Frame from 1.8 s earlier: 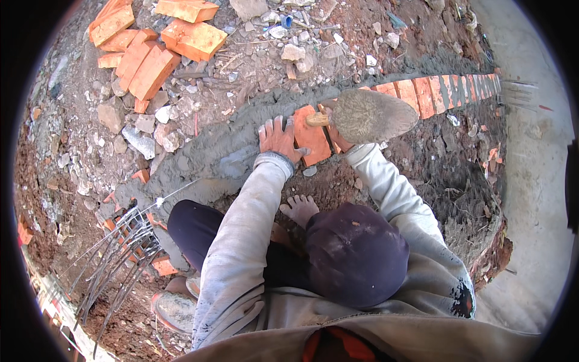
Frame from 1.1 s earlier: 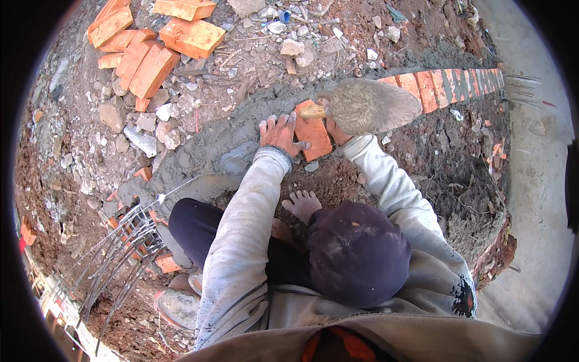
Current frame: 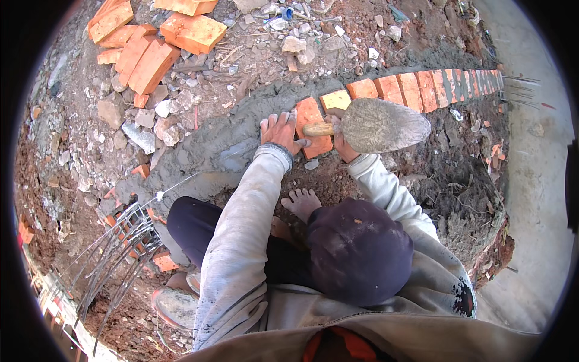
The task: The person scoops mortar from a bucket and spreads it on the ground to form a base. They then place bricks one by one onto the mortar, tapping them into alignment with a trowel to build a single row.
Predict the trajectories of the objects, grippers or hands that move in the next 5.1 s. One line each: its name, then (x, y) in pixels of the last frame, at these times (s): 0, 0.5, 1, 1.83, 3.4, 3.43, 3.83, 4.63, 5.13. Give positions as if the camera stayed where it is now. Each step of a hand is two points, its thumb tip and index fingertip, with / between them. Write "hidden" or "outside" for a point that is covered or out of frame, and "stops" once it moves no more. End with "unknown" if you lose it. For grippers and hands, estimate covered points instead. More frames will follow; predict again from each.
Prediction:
steel trowel with wooden handle: (375, 126) (381, 132) (381, 129) (373, 133) (395, 185) (395, 187) (398, 187) (324, 115) (321, 94)
orange clay brick: (185, 5) (185, 5) (185, 5) (185, 5) (185, 5) (185, 5) (181, 7) (274, 187) (267, 180)
left hand: (307, 144)/(291, 112) (308, 145)/(292, 113) (309, 147)/(292, 114) (308, 148)/(293, 115) outside outside outside/(160, 5) (269, 166)/(274, 164) (261, 162)/(273, 160)
right hand: (334, 120)/(329, 113) (347, 122)/(343, 114) (340, 121)/(336, 113) (333, 127)/(327, 115) (289, 210)/(285, 205) (288, 210)/(284, 205) (290, 211)/(284, 207) (311, 136)/(313, 140) (342, 120)/(346, 112)

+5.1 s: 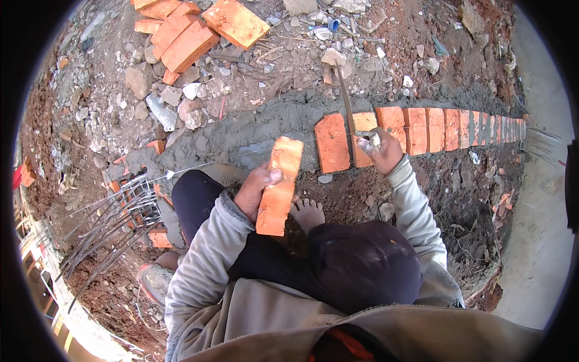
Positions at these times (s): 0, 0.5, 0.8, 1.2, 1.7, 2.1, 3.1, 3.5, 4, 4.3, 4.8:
steel trowel with wooden handle: (348, 113) (327, 92) (319, 86) (311, 104) (324, 107) (373, 104) (421, 107) (300, 101) (263, 132) (305, 110) (247, 136)
orange clay brick: (280, 186) (179, 210) (153, 242) (169, 277) (240, 322) (265, 325) (261, 320) (286, 306) (268, 293) (247, 302) (238, 302)
left hand: (278, 170)/(290, 168) (148, 204)/(181, 165) (121, 242)/(154, 193) (127, 271)/(174, 219) (206, 312)/(245, 285) (238, 311)/(268, 290) (225, 314)/(253, 288) (261, 298)/(277, 290) (241, 286)/(261, 276) (221, 294)/(240, 287) (211, 294)/(228, 286)
right hand: (364, 143)/(369, 135) (365, 106)/(356, 91) (359, 106)/(350, 90) (348, 124)/(343, 112) (365, 131)/(359, 117) (418, 114)/(403, 102) (449, 131)/(439, 114) (336, 123)/(332, 112) (304, 159)/(293, 143) (330, 147)/(334, 135) (262, 171)/(269, 160)

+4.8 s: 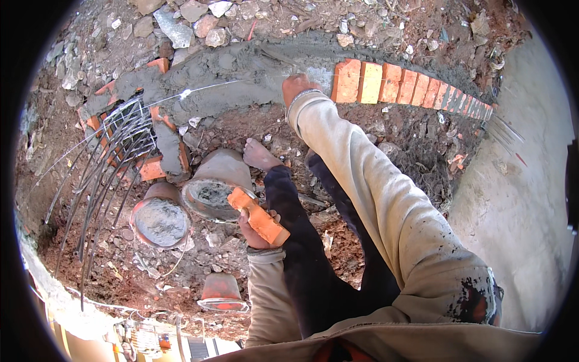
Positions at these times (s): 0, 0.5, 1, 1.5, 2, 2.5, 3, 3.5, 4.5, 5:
steel trowel with wooden handle: (279, 61) (260, 54) (246, 73) (224, 72) (196, 79) (185, 77) (302, 58) (313, 85) (228, 96) (211, 98)
orange clay brick: (259, 217) (259, 216) (259, 215) (254, 214) (253, 216) (256, 218) (249, 217) (250, 216) (246, 221) (243, 222)
left hand: (238, 212)/(253, 201) (239, 210)/(255, 201) (240, 211)/(256, 200) (234, 209)/(248, 198) (233, 212)/(249, 201) (236, 212)/(253, 202) (229, 212)/(243, 201) (232, 211)/(247, 201) (227, 217)/(240, 205) (224, 219)/(238, 207)
right hand: (291, 93)/(295, 85) (278, 87)/(279, 77) (255, 108)/(258, 94) (228, 99)/(231, 93) (200, 114)/(202, 107) (195, 110)/(196, 103) (333, 89)/(325, 73) (313, 113)/(316, 111) (238, 119)/(246, 117) (223, 118)/(231, 116)

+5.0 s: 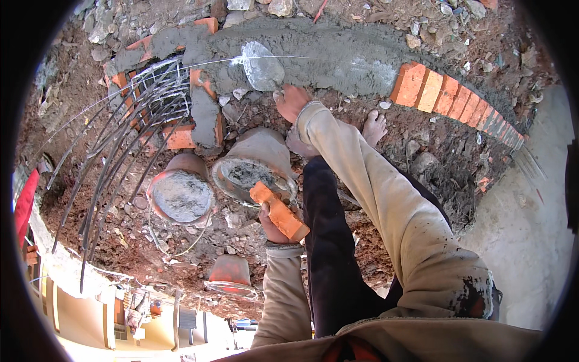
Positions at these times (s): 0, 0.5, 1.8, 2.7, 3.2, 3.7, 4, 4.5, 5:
steel trowel with wooden handle: (264, 71) (247, 71) (341, 89) (358, 83) (271, 89) (245, 87) (253, 92) (366, 106) (384, 37)
orange clay brick: (280, 212) (276, 211) (276, 199) (300, 193) (273, 207) (267, 216) (273, 214) (279, 177) (352, 101)
left hand: (259, 206)/(277, 195) (255, 205)/(271, 194) (257, 187)/(274, 180) (287, 179)/(304, 175) (254, 196)/(272, 188) (247, 208)/(264, 199) (253, 207)/(270, 196) (271, 167)/(273, 161) (364, 104)/(341, 91)
right hand: (276, 94)/(284, 94) (259, 96)/(270, 96) (346, 123)/(353, 118) (355, 108)/(349, 112) (276, 114)/(277, 119) (252, 116)/(260, 115) (268, 120)/(275, 112) (378, 143)/(385, 131) (390, 74)/(397, 68)

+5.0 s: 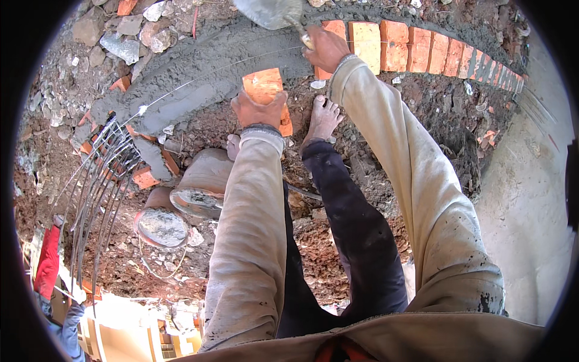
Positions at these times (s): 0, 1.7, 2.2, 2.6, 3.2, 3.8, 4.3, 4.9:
steel trowel with wooden handle: (276, 11) (393, 23) (395, 38) (366, 34) (397, 101) (352, 114) (352, 100) hidden
orange clay brick: (267, 98) (289, 51) (286, 50) (283, 51) (288, 55) stops
left hand: (282, 96)/(252, 92) (310, 63)/(268, 58) (308, 68)/(265, 63) (303, 67)/(261, 62) (292, 79)/(277, 37) (282, 78)/(283, 31) (281, 77)/(285, 30) (275, 75)/(283, 32)
right hand: (302, 49)/(309, 37) (365, 69)/(366, 58) (334, 50)/(338, 33) (312, 48)/(310, 28) (351, 99)/(355, 82) (315, 96)/(320, 75) (313, 83)/(315, 63) unknown

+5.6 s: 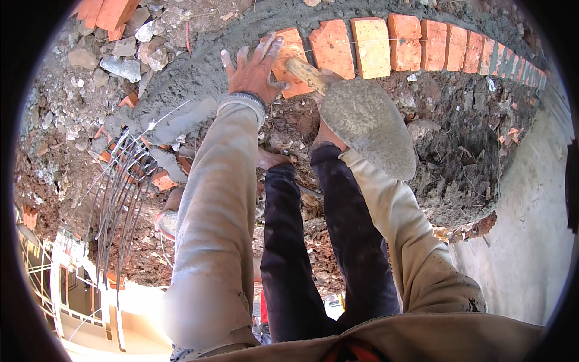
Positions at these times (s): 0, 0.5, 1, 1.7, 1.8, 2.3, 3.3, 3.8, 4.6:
steel trowel with wooden handle: hidden hidden hidden hidden hidden hidden (409, 131) (356, 126) (403, 127)
mortar-coated gray bucket: (231, 192) (231, 192) (231, 192) (231, 192) (231, 192) (231, 192) (231, 192) (215, 207) (187, 287)
left hand: (284, 82)/(279, 39) (285, 83)/(279, 40) (284, 83)/(280, 39) (282, 85)/(279, 41) (282, 84)/(281, 40) (279, 85)/(280, 41) (263, 175)/(244, 161) (236, 196)/(240, 194) (236, 251)/(236, 246)

